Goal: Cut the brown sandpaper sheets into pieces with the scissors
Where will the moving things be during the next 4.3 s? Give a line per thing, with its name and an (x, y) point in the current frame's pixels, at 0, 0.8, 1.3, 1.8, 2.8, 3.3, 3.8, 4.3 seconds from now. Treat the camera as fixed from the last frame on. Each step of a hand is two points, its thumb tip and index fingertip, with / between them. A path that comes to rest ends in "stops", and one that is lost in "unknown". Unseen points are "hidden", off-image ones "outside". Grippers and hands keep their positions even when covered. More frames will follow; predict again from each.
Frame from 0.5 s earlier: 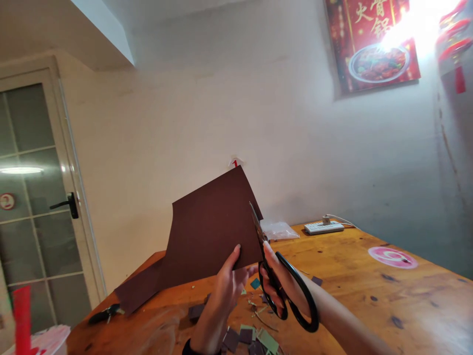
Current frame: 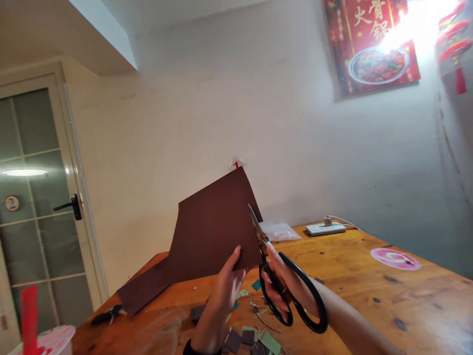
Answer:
large brown sandpaper sheet: (216, 227) (221, 221) (228, 226) (244, 227) (231, 223) (232, 225) (237, 227) (238, 228)
black-handled scissors: (272, 256) (297, 235) (304, 231) (307, 227) (325, 259) (323, 263) (322, 263) (318, 264)
small brown sandpaper piece: hidden (255, 240) (268, 244) (277, 254) (316, 279) (317, 284) stops
left hand: (243, 244)/(249, 243) (238, 247)/(253, 248) (239, 248)/(253, 247) (247, 255)/(261, 260) (238, 245)/(255, 243) (240, 245)/(257, 245) (244, 248)/(263, 251) (246, 248)/(265, 252)
right hand: (266, 238)/(266, 280) (267, 239)/(275, 246) (273, 235)/(287, 241) (279, 237)/(293, 236) (310, 261)/(311, 260) (315, 272)/(316, 273) (313, 271)/(314, 270) (312, 271)/(313, 268)

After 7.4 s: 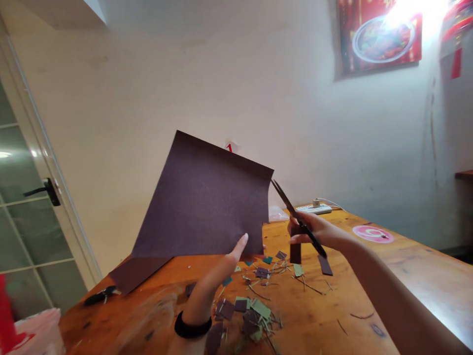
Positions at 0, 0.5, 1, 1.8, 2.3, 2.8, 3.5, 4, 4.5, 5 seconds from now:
large brown sandpaper sheet: hidden (222, 203) (224, 203) (224, 211) (219, 210) (209, 210) (209, 208) (209, 208) (208, 208) (206, 211)
black-handled scissors: (299, 219) (279, 215) (275, 219) (275, 220) (274, 219) (280, 211) stops
small brown sandpaper piece: (296, 247) (274, 247) (272, 251) (274, 249) (272, 245) (262, 232) stops
right hand: (288, 242)/(292, 229) (266, 238)/(279, 229) (263, 239)/(279, 230) (266, 238)/(280, 229) (267, 235)/(281, 228) (266, 227)/(276, 225) stops

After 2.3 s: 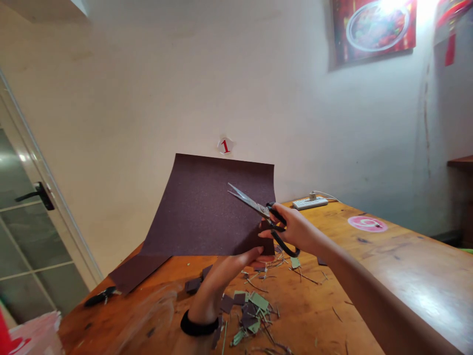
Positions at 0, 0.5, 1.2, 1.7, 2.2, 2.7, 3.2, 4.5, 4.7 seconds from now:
large brown sandpaper sheet: (214, 208) (205, 208) (204, 207) (204, 207) (203, 206) (201, 210) (198, 210) (217, 190) (216, 188)
black-handled scissors: (268, 215) (274, 207) (276, 206) (278, 207) (277, 206) (277, 207) (278, 208) (284, 211) (288, 210)
small brown sandpaper piece: (267, 241) (257, 228) (260, 230) (260, 230) (260, 230) (259, 229) (258, 226) (253, 225) (252, 225)
left hand: (259, 248)/(265, 253) (250, 247)/(258, 246) (256, 240)/(260, 249) (256, 240)/(262, 250) (254, 240)/(258, 244) (252, 240)/(260, 250) (254, 238)/(260, 240) (255, 233)/(248, 230) (254, 231)/(247, 228)
right hand: (262, 231)/(275, 224) (261, 223)/(271, 221) (261, 221)/(271, 218) (262, 222)/(270, 217) (263, 221)/(272, 218) (261, 220)/(270, 218) (259, 218)/(268, 218) (260, 215)/(271, 219) (263, 212)/(274, 216)

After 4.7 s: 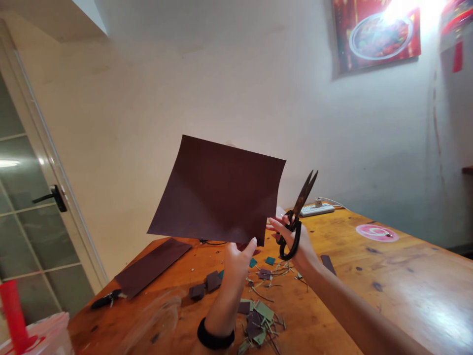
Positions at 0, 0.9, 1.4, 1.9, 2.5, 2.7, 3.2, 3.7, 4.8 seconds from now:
large brown sandpaper sheet: (222, 193) (249, 184) (254, 182) (254, 198) (273, 215) (273, 215) (274, 224) (259, 192) (288, 206)
black-handled scissors: (294, 217) (307, 218) (307, 225) (307, 223) (307, 222) (307, 221) (321, 216) (310, 229) (290, 226)
small brown sandpaper piece: (258, 231) (267, 233) (262, 230) (255, 232) (249, 245) (249, 245) (260, 240) (251, 239) hidden
left hand: (259, 237)/(252, 234) (266, 235)/(265, 242) (266, 236)/(260, 249) (257, 236)/(254, 244) (260, 237)/(253, 245) (258, 237)/(252, 246) (259, 247)/(254, 253) (246, 240)/(243, 250) (243, 252)/(248, 256)
right hand: (269, 218)/(280, 222) (275, 216)/(291, 224) (274, 219)/(287, 231) (280, 218)/(294, 228) (278, 218)/(293, 226) (276, 219)/(291, 225) (298, 216)/(306, 215) (302, 213)/(297, 209) (265, 228)/(264, 208)

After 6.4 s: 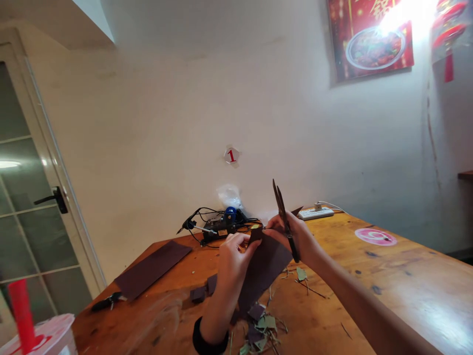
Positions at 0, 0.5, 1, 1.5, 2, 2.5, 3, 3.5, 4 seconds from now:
large brown sandpaper sheet: (266, 264) (267, 273) (270, 277) (269, 279) stops
black-handled scissors: (285, 222) (277, 226) (270, 230) (268, 233) (266, 236) (267, 234) (271, 232) stops
small brown sandpaper piece: (255, 235) (258, 235) (255, 242) (253, 246) (253, 248) (253, 246) (256, 250) stops
left hand: (262, 240)/(257, 245) (263, 240)/(258, 251) (261, 246)/(253, 261) (259, 252)/(242, 267) (258, 254)/(242, 268) (259, 251)/(241, 267) (265, 249)/(247, 267) (267, 252)/(252, 269) (264, 253)/(247, 268)

